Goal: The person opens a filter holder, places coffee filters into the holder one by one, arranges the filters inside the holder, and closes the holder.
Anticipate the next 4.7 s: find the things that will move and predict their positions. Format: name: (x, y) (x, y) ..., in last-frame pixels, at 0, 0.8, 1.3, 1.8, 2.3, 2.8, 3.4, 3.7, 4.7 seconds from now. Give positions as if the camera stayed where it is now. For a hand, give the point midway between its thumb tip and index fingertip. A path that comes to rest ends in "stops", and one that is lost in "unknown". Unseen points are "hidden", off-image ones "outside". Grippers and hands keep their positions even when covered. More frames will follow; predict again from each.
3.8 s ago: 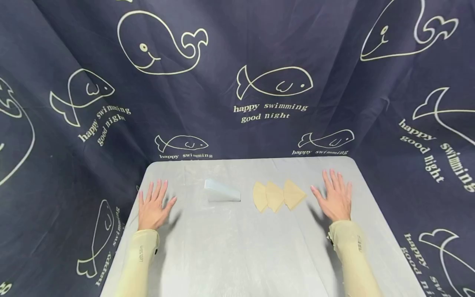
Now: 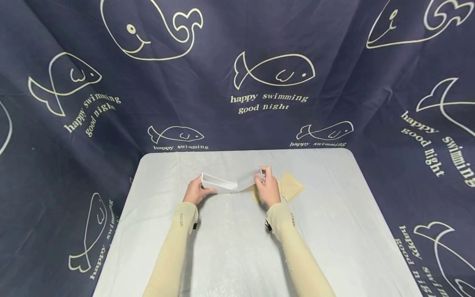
brown paper coffee filter: (291, 186) (291, 186) (291, 186) (291, 186) (290, 186) (289, 185) (289, 179) (285, 169) (267, 158)
right hand: (262, 171) (264, 171) (289, 169) (304, 179) (302, 184) (301, 186) (301, 180) (298, 172) (280, 162)

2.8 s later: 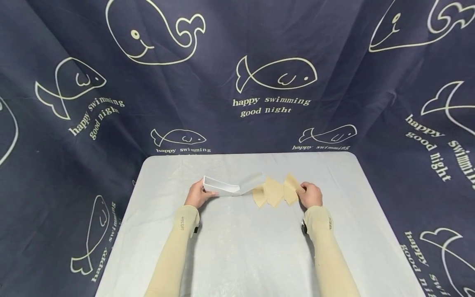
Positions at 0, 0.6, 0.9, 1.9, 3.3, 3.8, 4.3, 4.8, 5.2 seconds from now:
brown paper coffee filter: (292, 189) (291, 183) (288, 172) (268, 161) (236, 166) (234, 167) stops
left hand: (220, 189) (220, 190) (220, 190) (220, 190) (219, 190) (208, 177) (217, 163) (233, 160) (228, 162)
right hand: (304, 190) (304, 184) (301, 176) (282, 166) (249, 169) stops

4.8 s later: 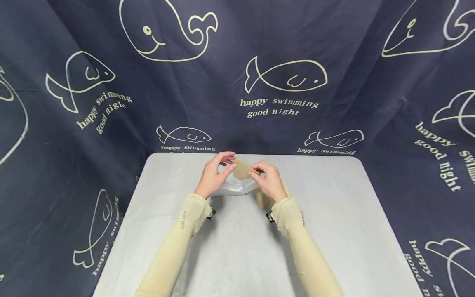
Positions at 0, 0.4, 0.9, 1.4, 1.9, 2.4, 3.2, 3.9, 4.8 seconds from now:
left hand: (239, 160) (234, 162) (233, 162) (237, 164) (235, 162) (239, 164) (240, 163) (244, 172) (246, 170)

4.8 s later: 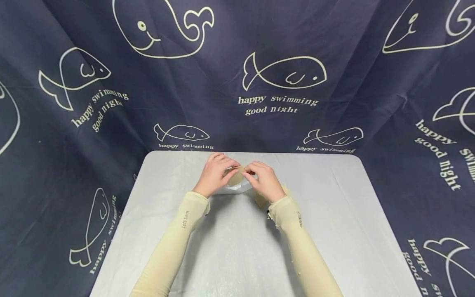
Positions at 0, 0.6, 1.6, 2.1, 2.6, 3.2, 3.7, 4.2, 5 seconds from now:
brown paper coffee filter: (236, 177) (234, 173) (236, 172) (235, 171) (234, 169) (227, 171) (223, 176) (220, 178) (219, 181)
left hand: (244, 169) (235, 161) (235, 165) (234, 165) (215, 164) (215, 179) (217, 179) (216, 183) (215, 183)
right hand: (247, 174) (248, 176) (250, 175) (249, 173) (250, 171) (241, 171) (236, 175) (234, 179) (232, 184)

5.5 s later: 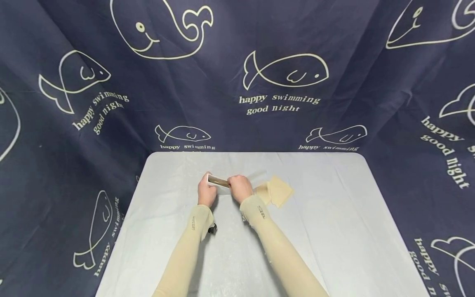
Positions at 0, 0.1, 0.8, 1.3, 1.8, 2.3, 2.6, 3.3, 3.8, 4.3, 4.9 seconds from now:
white filter holder with clear hinged lid: (222, 186) (221, 186) (222, 186) (224, 186) (227, 186) (226, 185) (226, 185) (226, 185) (227, 185) (240, 186) (240, 186)
brown paper coffee filter: (279, 191) (279, 191) (279, 191) (279, 191) (279, 191) (279, 191) (279, 191) (278, 192) (279, 191) (288, 179) (273, 167)
left hand: (217, 185) (216, 185) (217, 185) (217, 185) (217, 185) (217, 185) (217, 185) (217, 186) (217, 185) (203, 174) (240, 166)
right hand: (233, 186) (233, 187) (237, 186) (239, 176) (267, 163) (292, 164) (299, 173) (293, 192) (294, 191) (301, 179) (287, 166)

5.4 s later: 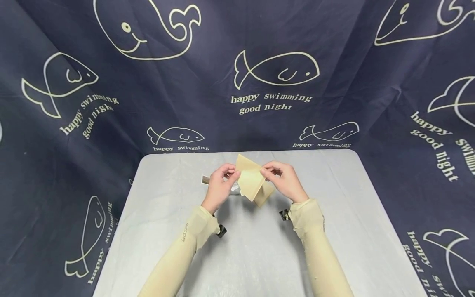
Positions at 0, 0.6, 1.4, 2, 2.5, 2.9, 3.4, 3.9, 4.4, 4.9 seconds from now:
brown paper coffee filter: (250, 177) (246, 173) (250, 182) (248, 175) (248, 182) (245, 185) (244, 179) (247, 186) (248, 180) (251, 177)
right hand: (266, 171) (262, 176) (265, 181) (265, 180) (264, 184) (261, 184) (264, 179) stops

